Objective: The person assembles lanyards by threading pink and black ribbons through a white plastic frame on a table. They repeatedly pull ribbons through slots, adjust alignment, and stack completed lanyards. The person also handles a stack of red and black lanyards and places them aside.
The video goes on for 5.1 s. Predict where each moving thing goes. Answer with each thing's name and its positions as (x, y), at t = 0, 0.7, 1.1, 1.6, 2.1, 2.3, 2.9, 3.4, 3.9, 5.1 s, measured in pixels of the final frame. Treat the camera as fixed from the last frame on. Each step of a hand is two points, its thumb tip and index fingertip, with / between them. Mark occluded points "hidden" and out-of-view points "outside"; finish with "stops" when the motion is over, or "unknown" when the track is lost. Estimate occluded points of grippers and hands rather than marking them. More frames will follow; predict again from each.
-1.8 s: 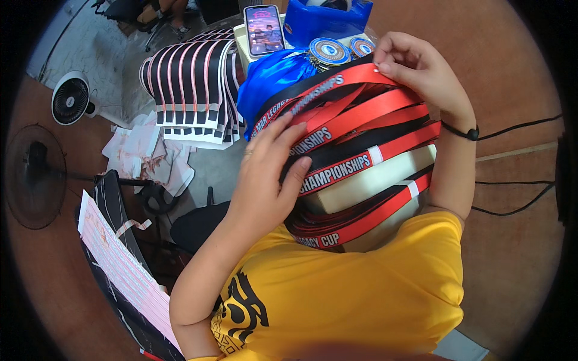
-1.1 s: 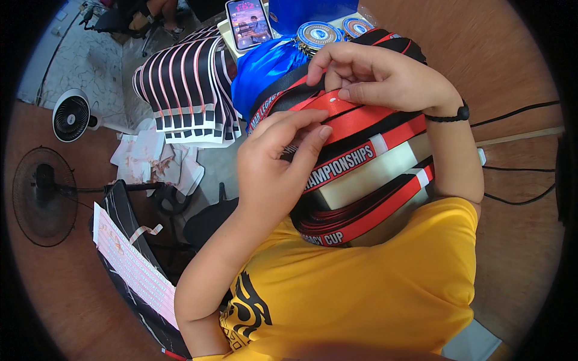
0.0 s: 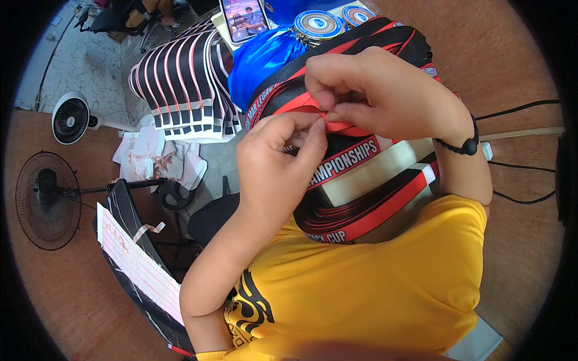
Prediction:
red and black printed lanyard: (325, 118) (325, 124) (324, 123) (327, 69) (307, 116) (308, 115) (341, 99) (254, 154) hidden hidden
pink printed transfer paper sheet: (140, 268) (140, 268) (140, 268) (140, 268) (140, 268) (140, 268) (140, 268) (140, 268) (140, 268) (173, 307)
left hand: (318, 127)/(316, 122) (316, 134)/(313, 130) (313, 133)/(312, 127) (246, 181)/(247, 170) (254, 211)/(249, 189) (247, 213)/(243, 191) (244, 235)/(240, 207) (243, 261)/(238, 230) (230, 346)/(206, 335) (237, 346)/(237, 343)
right hand: (340, 113)/(336, 101) (341, 112)/(337, 106) (342, 110)/(338, 106) (384, 20)/(393, 12) (383, 70)/(376, 62) (363, 75)/(362, 69) (427, 31)/(432, 29) (374, 35)/(371, 16) (136, 214)/(129, 204) (153, 314)/(151, 317)

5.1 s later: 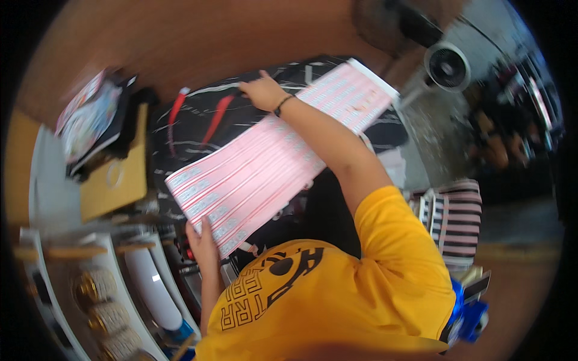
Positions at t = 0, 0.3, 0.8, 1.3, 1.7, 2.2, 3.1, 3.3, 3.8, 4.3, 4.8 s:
red and black printed lanyard: (237, 92) (369, 93) (445, 328) (443, 320) hidden hidden hidden hidden hidden hidden hidden
pink printed transfer paper sheet: (275, 155) (284, 140) (302, 135) (304, 135) (300, 147) (306, 144) (277, 99) (291, 110) (294, 134) (301, 141) (290, 164)
left hand: (201, 217)/(200, 212) (190, 206)/(191, 200) (200, 169)/(190, 167) (201, 169)/(194, 169) (193, 177)/(193, 172) (202, 181)/(197, 175) (223, 165)/(209, 128) (262, 175)/(249, 137) (264, 155)/(260, 147) (290, 160)/(252, 140) (246, 153)/(248, 150)
right hand: (248, 97)/(244, 93) (415, 121)/(405, 112) outside outside (474, 272)/(474, 261) (421, 122)/(421, 123) (327, 116)/(320, 94) (370, 98)/(366, 84) (316, 166)/(295, 154) (319, 183)/(301, 168) (341, 194)/(328, 187)

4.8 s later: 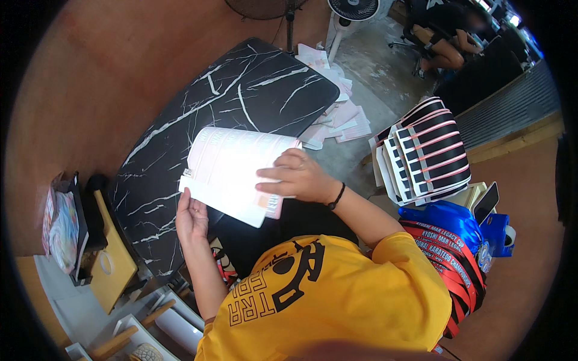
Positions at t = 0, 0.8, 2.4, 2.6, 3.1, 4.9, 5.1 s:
pink printed transfer paper sheet: (237, 171) (346, 203) hidden hidden hidden hidden hidden
paper sheet with black ribbon strips: (432, 146) (432, 146) (432, 146) (435, 150) (419, 141) (198, 202) (198, 198)
right hand: (279, 183)/(261, 183) (350, 201)/(356, 200) (397, 139)/(402, 122) (403, 148)/(410, 127) (454, 105)/(452, 81) (146, 245)/(145, 235) (149, 245)/(150, 236)

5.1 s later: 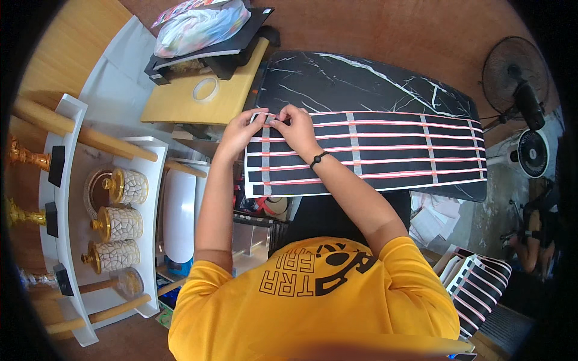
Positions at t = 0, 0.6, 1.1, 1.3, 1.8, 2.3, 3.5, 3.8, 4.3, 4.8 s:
paper sheet with black ribbon strips: (368, 152) (364, 154) (363, 148) (364, 148) (363, 148) (363, 151) (363, 145) (362, 149) (356, 145) (354, 144)
strip of masking tape: (266, 155) (265, 161) (262, 162) (263, 157) (263, 162) (261, 164) (262, 161) (261, 165) (251, 155) (250, 178)
left hand: (262, 117)/(267, 116) (272, 118)/(267, 117) (263, 112)/(256, 111) (253, 88)/(251, 93) (278, 132)/(265, 128) (273, 133)/(268, 134) (250, 150)/(248, 149) (257, 155)/(254, 151) (233, 164)/(229, 162) (237, 200)/(232, 197)
right hand: (272, 124)/(282, 121) (272, 125)/(276, 123) (271, 130)/(273, 127) (280, 122)/(283, 118) (281, 124)/(282, 120) (277, 106)/(276, 104) (267, 118)/(269, 115) (268, 138)/(273, 135) (261, 144)/(264, 142) (262, 136)/(266, 133)

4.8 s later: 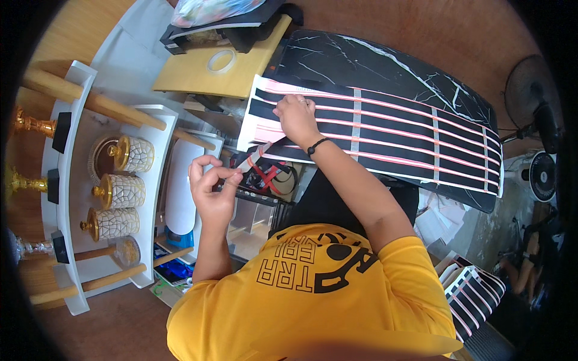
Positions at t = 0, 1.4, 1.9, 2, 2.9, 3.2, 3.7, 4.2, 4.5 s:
strip of masking tape: (257, 153) (243, 173) (244, 173) (249, 170) hidden hidden hidden hidden hidden
strip of masking tape: (356, 128) (356, 128) (356, 128) (356, 128) (356, 128) (356, 128) (370, 128) (374, 127) (380, 131)
left hand: (241, 175)/(237, 171) (224, 212)/(221, 205) (225, 207)/(230, 202) (226, 198)/(236, 195) (286, 82)/(285, 70) (350, 78)/(347, 74) (355, 84)/(350, 82) (361, 76)/(355, 72) (358, 96)/(348, 88)
right hand: (275, 112)/(279, 111) (271, 130)/(275, 127) (270, 126)/(275, 125) (270, 125)/(275, 125) (357, 92)/(363, 85) (357, 93)/(363, 85) (354, 90)/(364, 86) (357, 95)/(362, 93) (360, 91)/(362, 86)

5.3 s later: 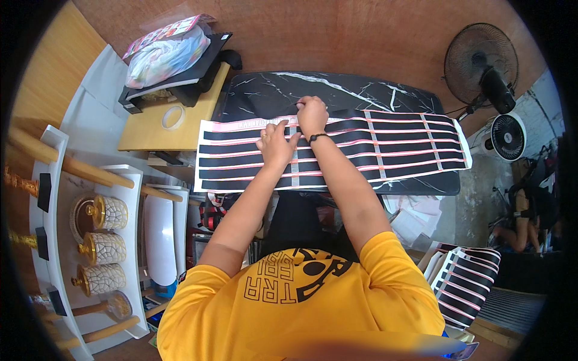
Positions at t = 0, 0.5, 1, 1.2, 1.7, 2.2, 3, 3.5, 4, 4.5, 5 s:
strip of masking tape: (294, 159) (293, 155) (293, 158) (294, 158) (291, 154) (289, 171) (281, 181) (284, 203) (278, 199) (284, 184) (284, 184)
left hand: (299, 137)/(286, 123) (289, 121)/(288, 121) (282, 139)/(279, 137) (282, 141)/(280, 139) (273, 166)/(271, 164) (274, 190)/(272, 188) (263, 201)/(261, 201) (268, 238)/(269, 236) (255, 222)/(265, 225) (190, 175)/(183, 176) (194, 151)/(166, 139)
right hand: (301, 105)/(300, 103) (299, 128)/(300, 121) (299, 118)/(298, 115) (298, 134)/(300, 132) (297, 129)/(296, 129) (298, 130)/(298, 131) (297, 148)/(303, 143) (294, 161)/(301, 156) unknown

